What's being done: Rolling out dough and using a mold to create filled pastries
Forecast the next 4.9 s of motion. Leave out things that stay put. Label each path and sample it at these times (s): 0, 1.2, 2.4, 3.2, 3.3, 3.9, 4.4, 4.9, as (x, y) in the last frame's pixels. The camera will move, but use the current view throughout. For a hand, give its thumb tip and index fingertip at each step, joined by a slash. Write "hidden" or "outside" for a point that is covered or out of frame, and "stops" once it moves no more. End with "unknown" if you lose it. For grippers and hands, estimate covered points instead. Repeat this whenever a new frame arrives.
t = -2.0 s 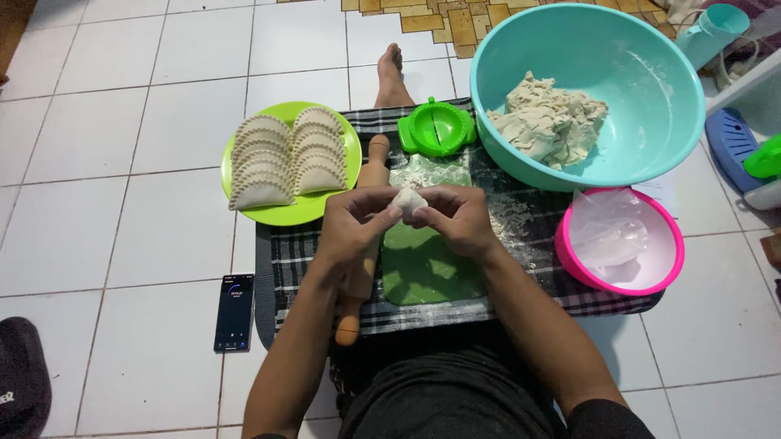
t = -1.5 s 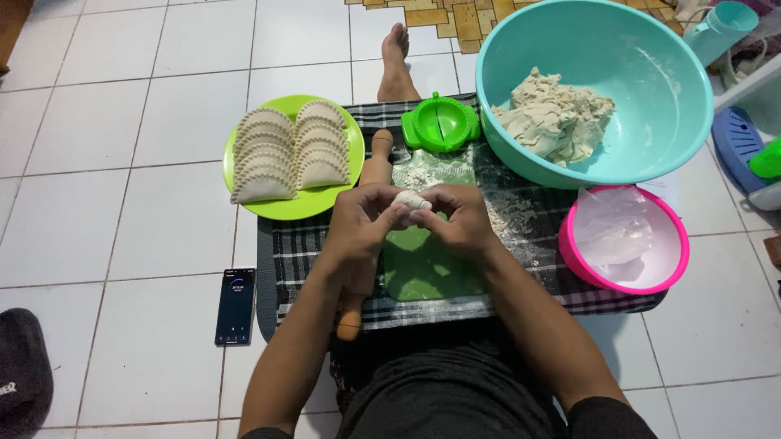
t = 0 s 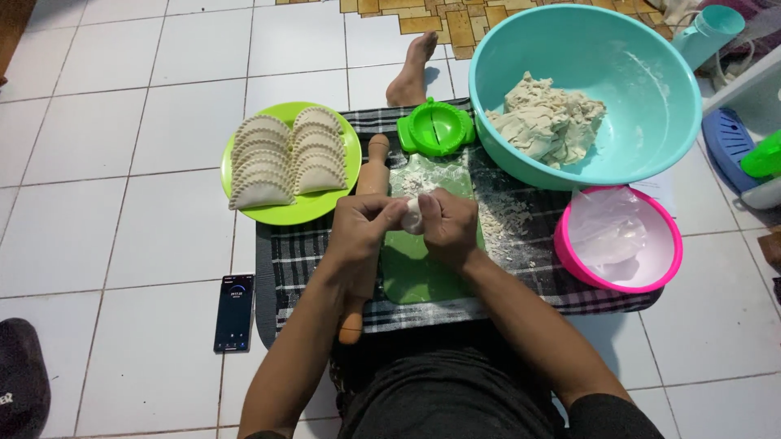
left hand: (401, 200)/(408, 201) (404, 218)/(396, 192) (398, 200)/(396, 196) (410, 218)/(404, 219) (411, 224)/(403, 218) (403, 208)/(403, 212) (404, 203)/(402, 203) (406, 214)/(404, 198)
right hand: (424, 192)/(427, 221) (412, 219)/(417, 218) (410, 209)/(408, 198) (422, 200)/(418, 213) (424, 200)/(422, 216) (416, 205)/(417, 224) (404, 221)/(411, 219) (416, 197)/(413, 206)

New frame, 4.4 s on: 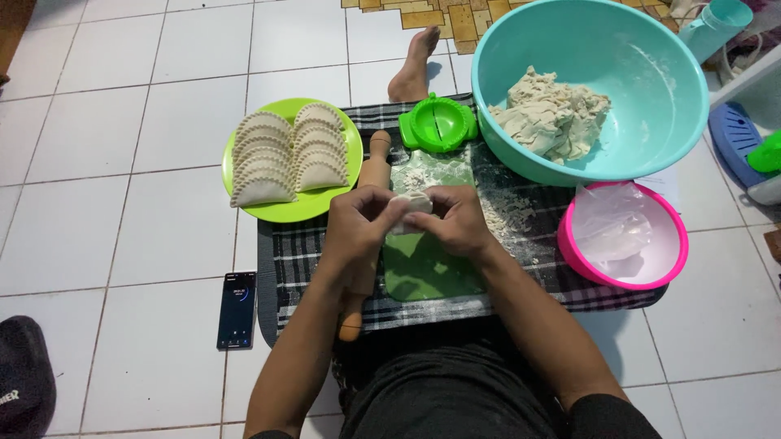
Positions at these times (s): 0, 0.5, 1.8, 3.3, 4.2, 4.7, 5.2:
left hand: (406, 199)/(403, 199) (407, 210)/(405, 194) (399, 201)/(398, 198) (400, 201)/(393, 220) (402, 206)/(393, 213) (413, 213)/(401, 200) (404, 201)/(400, 220)
right hand: (406, 217)/(412, 214) (418, 193)/(414, 201) (406, 214)/(418, 218) (410, 218)/(419, 225) (430, 187)/(433, 213) (411, 221)/(421, 229) (418, 216)/(436, 242)

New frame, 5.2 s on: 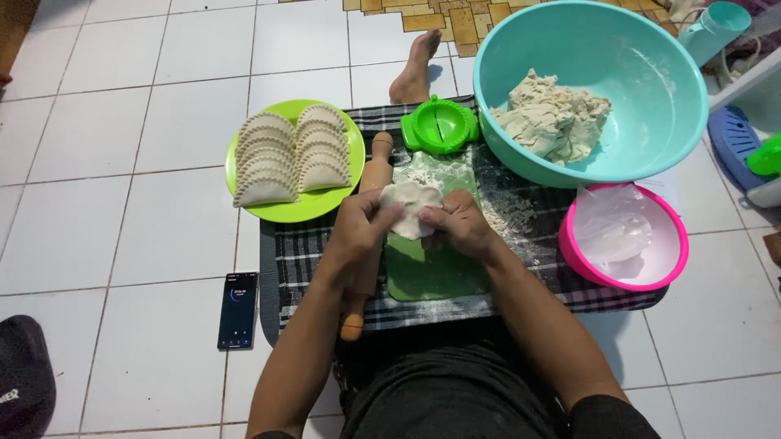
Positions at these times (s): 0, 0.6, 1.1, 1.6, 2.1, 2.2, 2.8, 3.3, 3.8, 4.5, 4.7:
small piece of dough: (410, 209) (408, 209) (432, 240) stops
left hand: (404, 201)/(400, 220) (412, 208)/(400, 215) (402, 195)/(394, 184) stops
right hand: (418, 216)/(436, 242) (429, 198)/(419, 186) (446, 228)/(445, 224) (420, 256)/(411, 228) (411, 262)/(424, 211) (419, 225)/(449, 180) (417, 202)/(436, 167) (424, 186)/(434, 188) (433, 182)/(441, 184) (431, 250)/(427, 227) (426, 277)/(439, 235)

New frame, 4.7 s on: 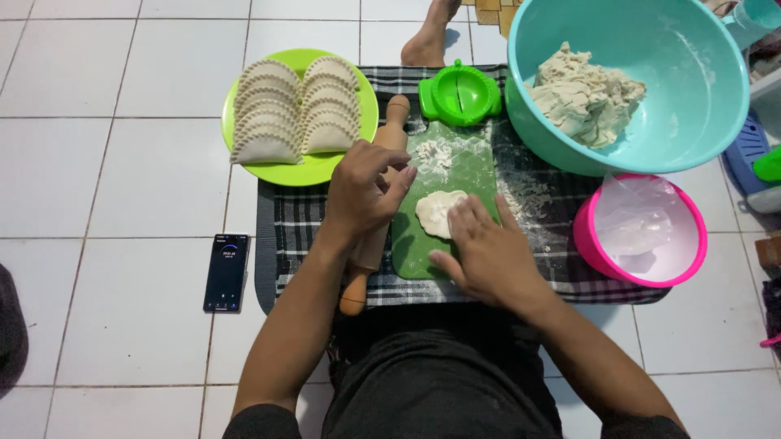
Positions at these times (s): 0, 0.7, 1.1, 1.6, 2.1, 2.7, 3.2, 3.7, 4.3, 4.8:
wooden rolling pin: (376, 204) (376, 204) (375, 202) (410, 191) (423, 192) (435, 236) (427, 197) (432, 235) (426, 214) (425, 220)
left hand: (412, 168)/(409, 161) (395, 187)/(362, 178) (394, 204)/(359, 195) (411, 221)/(400, 179) (430, 182)/(410, 177) (438, 241)/(410, 204) (422, 172)/(396, 153) (436, 248)/(403, 197) (437, 227)/(399, 174) (433, 231)/(412, 164)
right hand: (430, 256)/(446, 214) (421, 240)/(438, 197) (433, 261)/(443, 216) (473, 238)/(482, 206) (441, 156)/(451, 125) (479, 231)/(473, 213) (461, 148)/(471, 125) (480, 233)/(481, 187) (473, 205)/(475, 165) (466, 204)/(466, 158)

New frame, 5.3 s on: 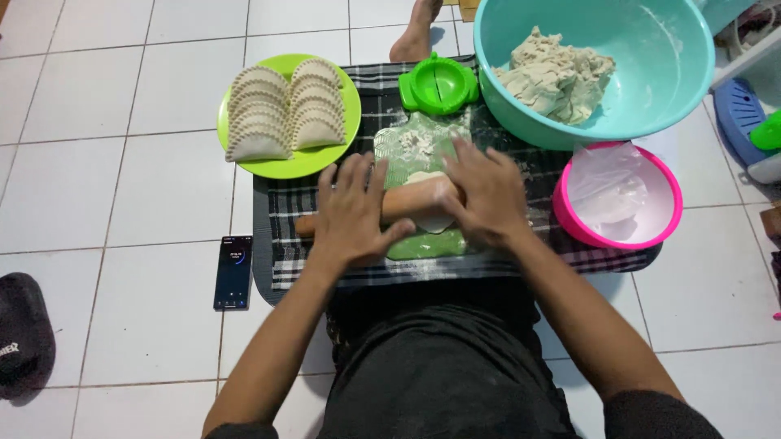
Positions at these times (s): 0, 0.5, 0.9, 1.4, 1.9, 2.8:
wooden rolling pin: (403, 202) (403, 219) (381, 148) (382, 154) stops
left hand: (418, 231)/(384, 161) (403, 247)/(386, 211) (377, 164)/(371, 185) (374, 168)/(390, 176) stops
right hand: (436, 198)/(439, 155) (458, 199)/(449, 175) (443, 193)/(445, 168) (426, 206)/(413, 185) (420, 174)/(421, 171) (432, 180)/(422, 182)

